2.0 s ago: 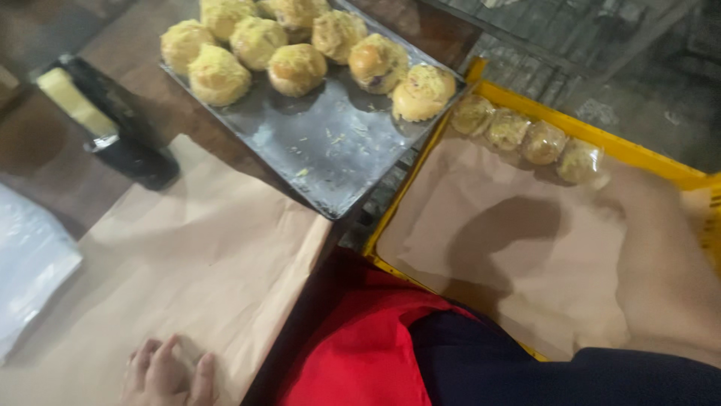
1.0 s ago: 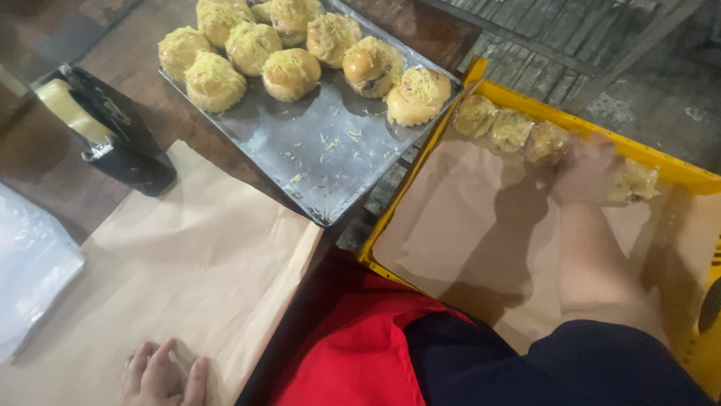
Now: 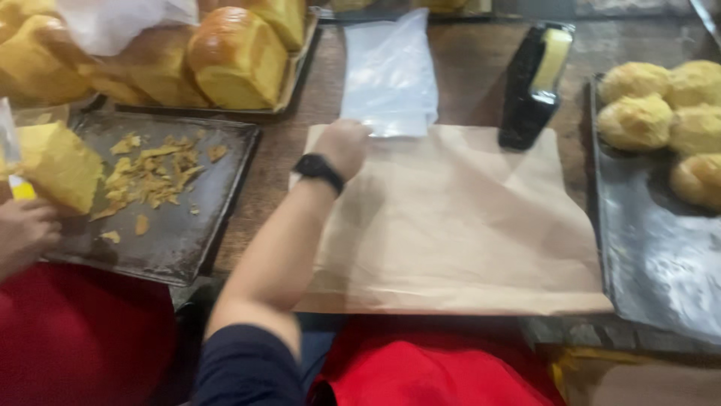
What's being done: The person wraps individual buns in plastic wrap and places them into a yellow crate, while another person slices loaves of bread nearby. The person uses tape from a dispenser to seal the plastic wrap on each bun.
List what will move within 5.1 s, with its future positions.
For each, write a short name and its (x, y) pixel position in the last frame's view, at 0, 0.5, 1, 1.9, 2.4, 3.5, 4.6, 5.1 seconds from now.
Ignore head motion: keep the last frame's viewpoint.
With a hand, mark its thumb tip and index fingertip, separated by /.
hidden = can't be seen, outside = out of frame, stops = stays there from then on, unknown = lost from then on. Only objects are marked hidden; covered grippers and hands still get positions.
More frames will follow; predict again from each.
cheese-topped bun: outside outside outside (691, 253) (403, 232) (401, 237) (409, 240) (407, 240)
clear printed plastic wrapper: hidden (373, 97) (385, 96) (412, 222) (391, 232) (402, 227) (410, 234) (413, 235)
left hand: (364, 136)/(367, 139) (370, 126)/(361, 125) (377, 112)/(387, 108) (402, 321)/(418, 294) (379, 316)/(391, 299) (416, 289)/(413, 236) (405, 284)/(405, 246) (397, 277)/(403, 253)

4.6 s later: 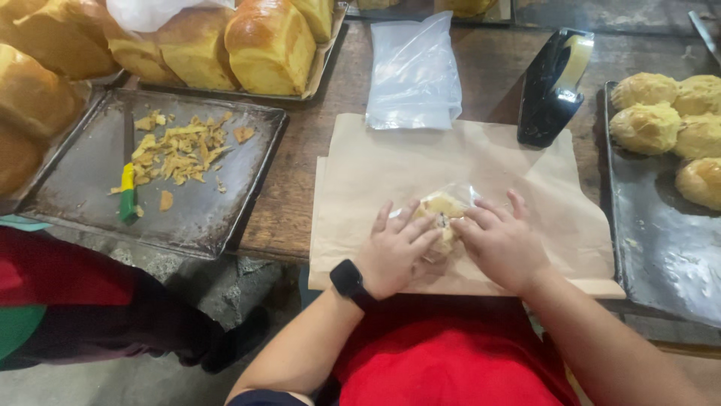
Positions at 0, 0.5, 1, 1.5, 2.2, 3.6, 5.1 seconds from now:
cheese-topped bun: (442, 222) (442, 221) (442, 218) (439, 220) (432, 224) (470, 238) (483, 238)
clear printed plastic wrapper: (443, 217) (446, 217) (446, 214) (442, 215) (435, 227) (471, 240) (487, 240)
left hand: (435, 265)/(438, 227) (428, 257)/(437, 233) (426, 257)/(434, 229) (425, 249)/(427, 234) (425, 263)/(423, 256) (445, 253)/(452, 228) (475, 256)/(467, 228)
right hand: (465, 237)/(457, 220) (576, 84)/(569, 90) (561, 122)/(554, 121) (487, 234)/(467, 234) (443, 229)/(449, 234) (488, 261)/(492, 228) (515, 240)/(504, 236)

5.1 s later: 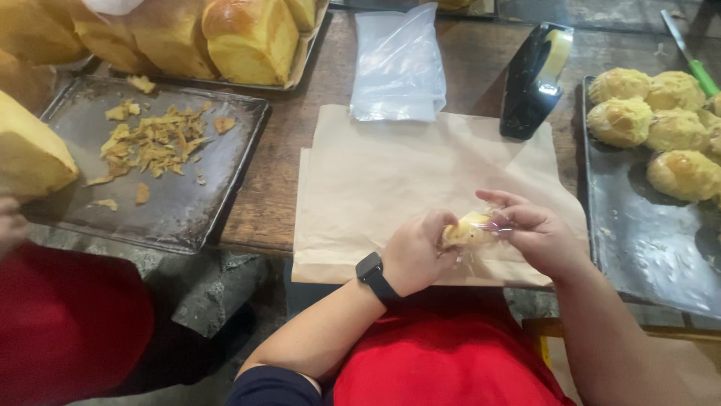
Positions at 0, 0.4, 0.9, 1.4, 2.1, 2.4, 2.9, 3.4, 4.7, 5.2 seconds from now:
cheese-topped bun: (469, 231) (475, 231) (481, 232) (475, 235) (444, 229) (446, 232) (445, 248) (447, 248) (448, 241) (441, 233)
clear printed plastic wrapper: (472, 233) (480, 231) (486, 232) (477, 237) (445, 238) (447, 238) (446, 253) (453, 250) (450, 249) (442, 238)
left hand: (460, 249)/(453, 221) (463, 247)/(466, 225) (475, 249)/(469, 232) (466, 250)/(462, 227) (431, 249)/(417, 227) (428, 250)/(435, 226) (440, 249)/(429, 211) (441, 275)/(450, 245) (435, 263)/(449, 246) (435, 249)/(422, 229)
right hand: (499, 234)/(489, 230) (498, 239)/(492, 235) (492, 247)/(489, 233) (497, 243)/(497, 233) (472, 255)/(472, 224) (468, 257)/(460, 223) (461, 252)/(464, 222) (484, 219)/(477, 225) (463, 237)/(466, 249) (446, 265)/(453, 218)

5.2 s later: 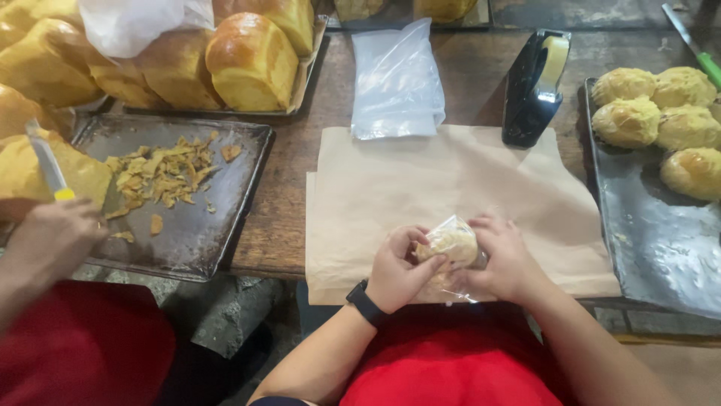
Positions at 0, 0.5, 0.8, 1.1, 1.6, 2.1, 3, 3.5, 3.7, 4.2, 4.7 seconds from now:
cheese-topped bun: (449, 246) (446, 247) (454, 249) (463, 246) (463, 243) (464, 252) (462, 232) (456, 226) (451, 226) (463, 236) (590, 328)
clear printed plastic wrapper: (451, 250) (452, 251) (456, 250) (465, 248) (463, 241) (467, 250) (467, 229) (460, 223) (456, 224) (467, 232) (590, 328)
left hand: (445, 262)/(430, 243) (440, 262)/(421, 208) (442, 266)/(424, 210) (449, 268)/(439, 218) (449, 262)/(435, 232) (461, 253)/(455, 249) (458, 259)/(460, 239) (452, 251)/(452, 233) (453, 254)/(454, 233) (456, 255)/(444, 234) (494, 283)/(498, 276)
right hand: (457, 277)/(461, 230) (488, 274)/(477, 241) (492, 249)/(492, 221) (508, 218)/(509, 209) (484, 259)/(490, 235) (484, 251)/(488, 228) (558, 88)/(549, 98) (542, 119)/(535, 122) (512, 147)/(515, 161) (473, 246)/(486, 231) (598, 328)/(571, 299)

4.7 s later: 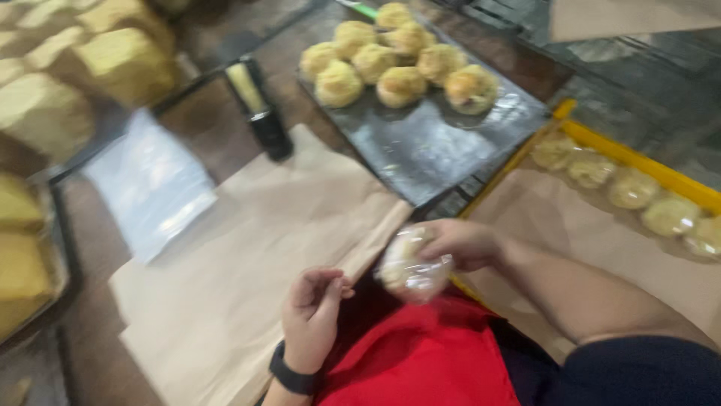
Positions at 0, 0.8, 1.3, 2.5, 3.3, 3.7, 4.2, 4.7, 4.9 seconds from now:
cheese-topped bun: (415, 264) (559, 220) outside outside hidden hidden hidden hidden hidden
clear printed plastic wrapper: (415, 264) (559, 220) outside outside hidden hidden hidden hidden hidden
clear printed plastic wrapper: hidden hidden hidden hidden hidden (153, 179) (137, 191) (240, 259) (242, 260)
left hand: (337, 283)/(337, 275) (275, 296)/(272, 289) (280, 288)/(277, 284) (315, 283)/(307, 275) (249, 317)/(218, 289) (247, 315)/(217, 293) (250, 314)/(215, 292) (274, 330)/(276, 313) (276, 316)/(275, 309)
right hand: (423, 257)/(400, 247) (557, 232)/(579, 207) outside (615, 212)/(642, 186) (281, 204)/(278, 200) (197, 204)/(202, 203) (174, 189)/(180, 186) (382, 197)/(374, 194) (497, 116)/(494, 105)

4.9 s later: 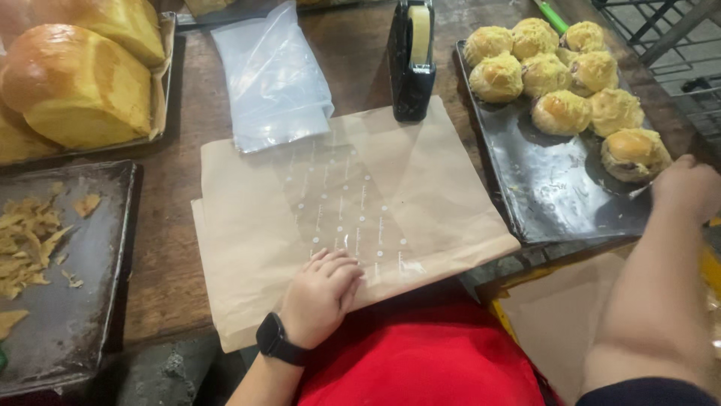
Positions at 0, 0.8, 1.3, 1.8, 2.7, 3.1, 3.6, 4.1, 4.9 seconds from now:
cheese-topped bun with purple filling: (633, 155) (400, 172) (337, 236) (335, 235) (333, 238) (342, 226) (349, 231) (347, 228) (350, 221)
clear printed plastic wrapper: (347, 209) (335, 231) (322, 228) (332, 216) (320, 227) (336, 217) (349, 216) stops
left hand: (357, 279)/(358, 271) (349, 320)/(364, 306) (316, 242)/(318, 223) (319, 287)/(327, 277) (324, 257)/(322, 241) (313, 216)/(300, 196) (377, 277)/(363, 233) (374, 275)/(368, 235) (350, 262)/(345, 238)
right hand: (641, 181)/(642, 169) (429, 180)/(424, 139) (382, 257)/(361, 219) (386, 243)/(381, 233) (357, 256)/(354, 187) (343, 212)/(352, 210) (351, 173)/(350, 156) (352, 197)/(336, 176) (423, 110)/(426, 91)

